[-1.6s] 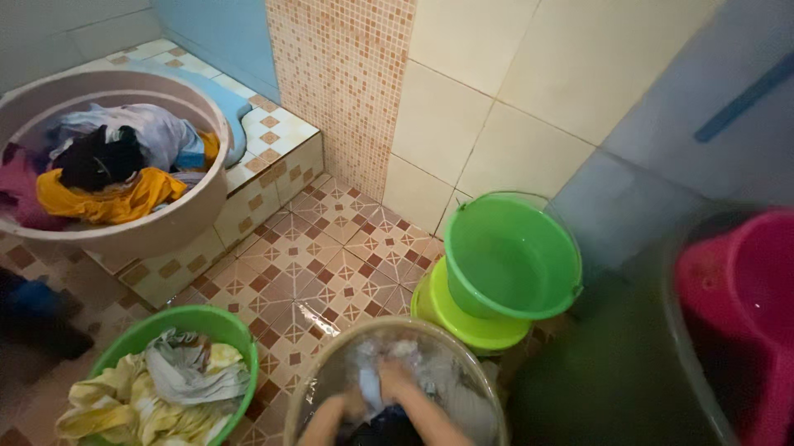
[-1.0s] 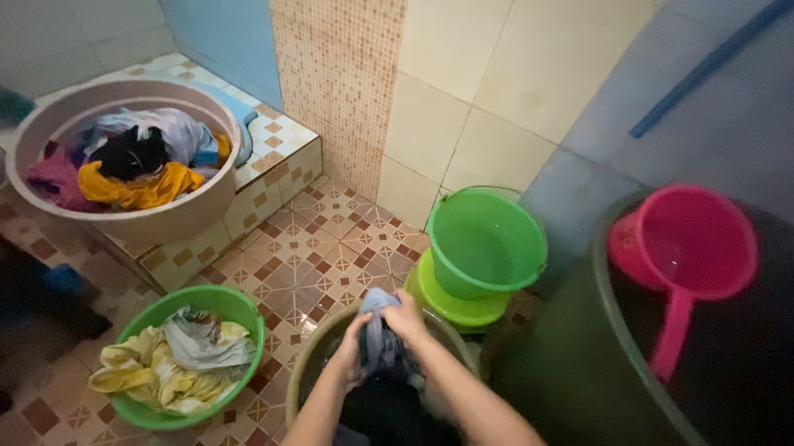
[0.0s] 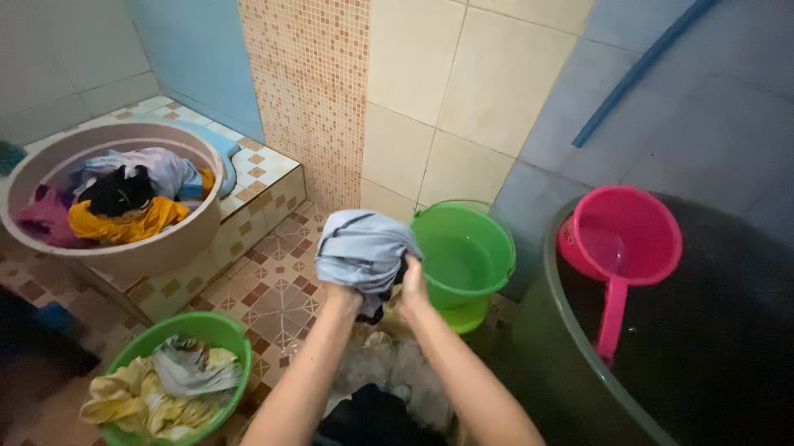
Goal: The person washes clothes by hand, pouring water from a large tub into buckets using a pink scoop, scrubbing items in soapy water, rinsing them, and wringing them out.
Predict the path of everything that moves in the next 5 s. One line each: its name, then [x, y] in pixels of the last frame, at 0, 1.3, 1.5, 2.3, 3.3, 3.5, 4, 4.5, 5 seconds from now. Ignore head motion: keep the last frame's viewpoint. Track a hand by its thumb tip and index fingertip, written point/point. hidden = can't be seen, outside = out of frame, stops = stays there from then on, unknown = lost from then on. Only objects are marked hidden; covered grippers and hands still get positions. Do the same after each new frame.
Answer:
light blue-gray garment with black trim: [366, 258] [447, 260] [450, 262] [462, 201] [456, 267] [454, 267] [463, 228] [461, 239] [443, 260]
left hand: [362, 240]/[354, 226] [418, 262]/[405, 247] [411, 272]/[400, 259] [403, 278]/[393, 266] [397, 291]/[388, 279] [398, 289]/[389, 277] [405, 281]/[395, 267] [407, 281]/[397, 269] [407, 286]/[396, 274]
right hand: [406, 250]/[385, 247] [443, 269]/[448, 261] [434, 267]/[441, 258] [476, 142]/[501, 136] [441, 281]/[445, 280] [444, 282]/[446, 280] [486, 172]/[499, 164] [477, 204]/[494, 190] [443, 284]/[433, 263]

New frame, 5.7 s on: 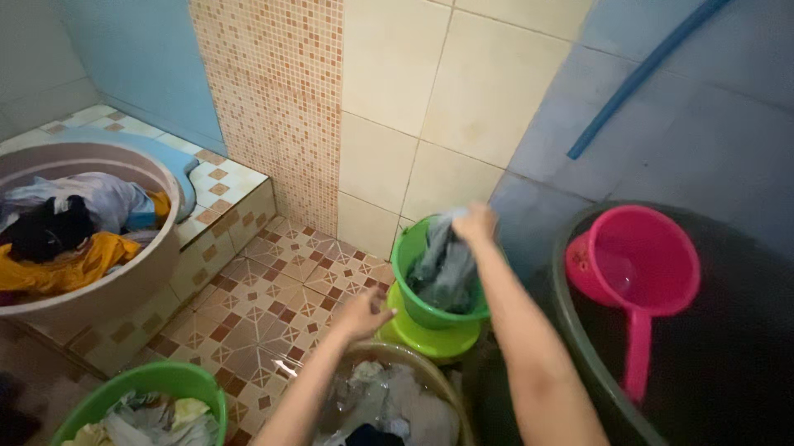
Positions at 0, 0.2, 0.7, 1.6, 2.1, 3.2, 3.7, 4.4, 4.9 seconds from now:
light blue-gray garment with black trim: [444, 263] [460, 234] [451, 265] [438, 275] [458, 196] [318, 292] [337, 311] [272, 313] [159, 431]
left hand: [394, 313]/[382, 297] [393, 311]/[382, 294] [395, 311]/[382, 295] [389, 312]/[377, 300] [369, 258]/[390, 272] [284, 287]/[305, 299] [344, 353]/[335, 307] [278, 355]/[244, 307] [223, 372]/[173, 337]
right hand: [462, 217]/[468, 215] [490, 164]/[501, 153] [469, 217]/[481, 212] [441, 263]/[441, 259] [489, 102]/[494, 103] [348, 259]/[351, 248] [349, 266]/[337, 269] [290, 300]/[284, 281] [217, 383]/[225, 342]

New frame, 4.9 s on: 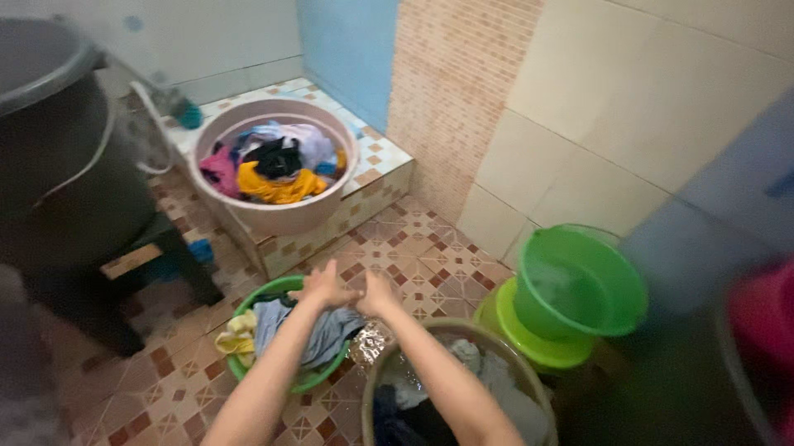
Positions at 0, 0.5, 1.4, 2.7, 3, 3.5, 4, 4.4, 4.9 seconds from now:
green plastic bucket: [577, 284] [580, 284] [515, 265] [482, 235] [508, 240] [571, 288] [575, 283] stops
left hand: [360, 299]/[330, 260] [491, 266]/[474, 253] [462, 290]/[464, 287] [462, 289]/[464, 293] [474, 280]/[462, 268] [475, 291]/[458, 279] [462, 316]/[445, 300] [453, 369]/[439, 351] [436, 379]/[409, 357]
right hand: [354, 305]/[365, 277] [598, 320]/[624, 336] [552, 262]/[560, 267] [486, 255]/[491, 248] [540, 265]/[545, 263] [594, 323]/[602, 323] [610, 331]/[580, 333] [455, 382]/[462, 376] [427, 370]/[460, 343]

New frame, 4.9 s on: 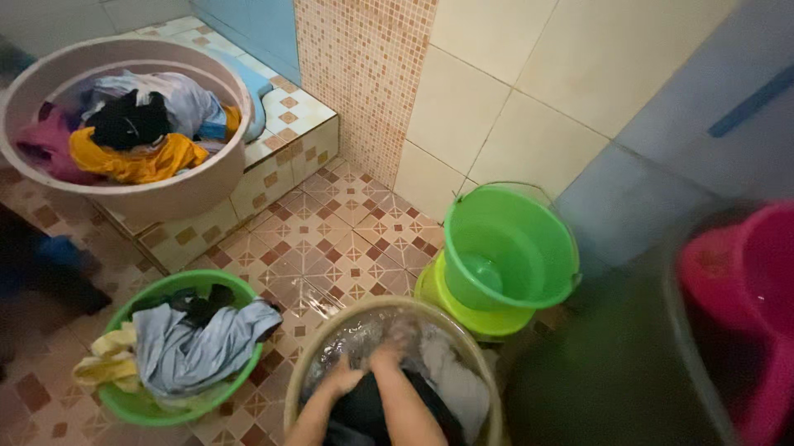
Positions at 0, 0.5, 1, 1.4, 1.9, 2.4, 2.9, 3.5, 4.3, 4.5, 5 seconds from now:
beige garment with red trim: [395, 337] [402, 325] [489, 233] [403, 344] [382, 345] [407, 295] [407, 287] [383, 346] [413, 297] [392, 330] [382, 348]
left hand: [375, 364]/[346, 343] [388, 358]/[365, 324] [411, 336]/[415, 325] [389, 328]/[382, 307] [371, 357]/[367, 357] [412, 296]/[409, 269] [413, 290]/[406, 274] [381, 369]/[370, 358] [382, 357]/[378, 337] [367, 362]/[358, 353] [385, 372]/[384, 358]
right hand: [367, 354]/[401, 320] [420, 311]/[409, 305] [545, 218]/[527, 195] [429, 315]/[430, 322] [387, 381]/[387, 367] [402, 302]/[413, 274] [412, 297]/[408, 275] [376, 366]/[378, 358] [419, 276]/[418, 256] [407, 317]/[401, 293] [391, 371]/[390, 364]

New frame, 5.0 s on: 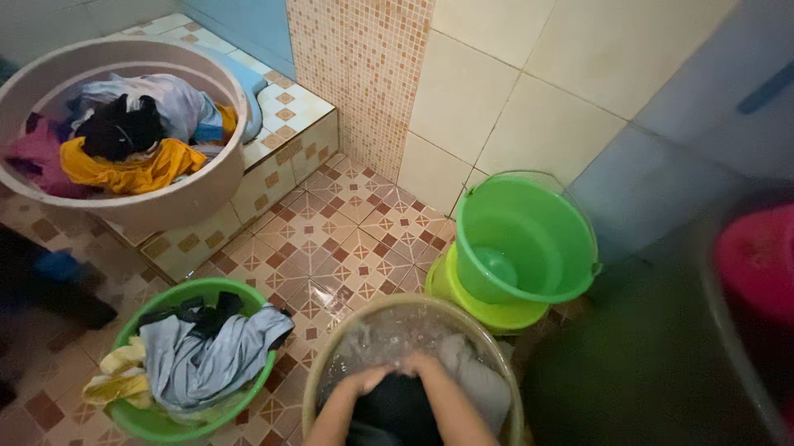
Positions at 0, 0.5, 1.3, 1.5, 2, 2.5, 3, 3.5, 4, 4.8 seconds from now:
beige garment with red trim: [391, 348] [399, 332] [393, 354] [390, 346] [390, 340] [474, 350] [450, 377] [450, 375] [457, 435] [412, 370]
left hand: [396, 374]/[393, 359] [421, 347]/[392, 306] [381, 356]/[362, 326] [379, 341]/[371, 327] [408, 358]/[373, 308] [416, 316]/[399, 287] [440, 346]/[426, 278] [446, 365]/[415, 282] [447, 394]/[452, 351] [435, 338]/[417, 301]
right hand: [401, 371]/[399, 363] [389, 312]/[400, 302] [405, 341]/[402, 313] [395, 359]/[395, 343] [395, 323]/[390, 318] [499, 277]/[500, 250] [423, 363]/[430, 291] [457, 284]/[441, 281] [466, 321]/[451, 302] [411, 369]/[423, 296]

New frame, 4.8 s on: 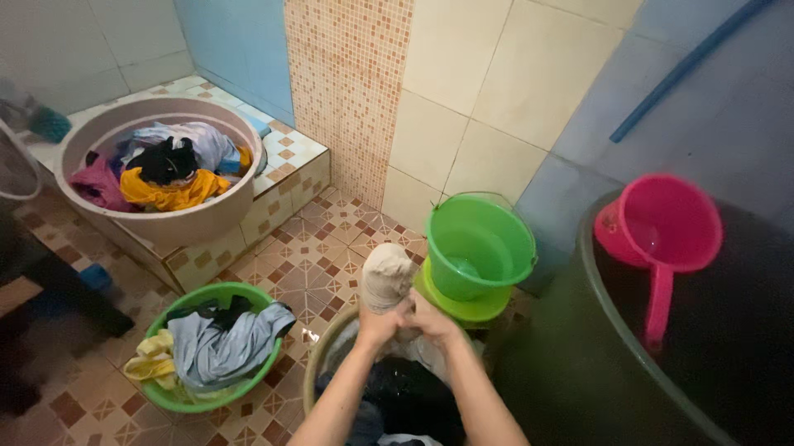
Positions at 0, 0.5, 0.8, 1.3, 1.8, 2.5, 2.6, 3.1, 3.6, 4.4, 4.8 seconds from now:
beige garment with red trim: [387, 284] [374, 282] [338, 288] [196, 360] [211, 358] stops
taupe gray garment: [431, 358] [431, 358] [431, 358] [431, 358] [431, 358] [444, 352] [442, 348] [467, 321] [470, 289] [394, 345] [383, 335]
left hand: [409, 301]/[395, 277] [390, 296]/[370, 275] [362, 296]/[335, 284] [258, 308]/[243, 330] [358, 316]/[353, 318] [404, 389]/[396, 361] [403, 391]/[393, 381] [427, 369]/[417, 318] [419, 317]/[416, 282] [378, 350]/[364, 352] [366, 343]/[356, 338]
right hand: [392, 323]/[400, 273] [369, 326]/[372, 309] [350, 323]/[358, 304] [360, 314]/[369, 299] [410, 400]/[416, 360] [438, 365]/[451, 354] [432, 361]/[442, 346] [478, 291]/[484, 263] [515, 246]/[520, 206] [379, 343]/[380, 335] [384, 335]/[386, 314]

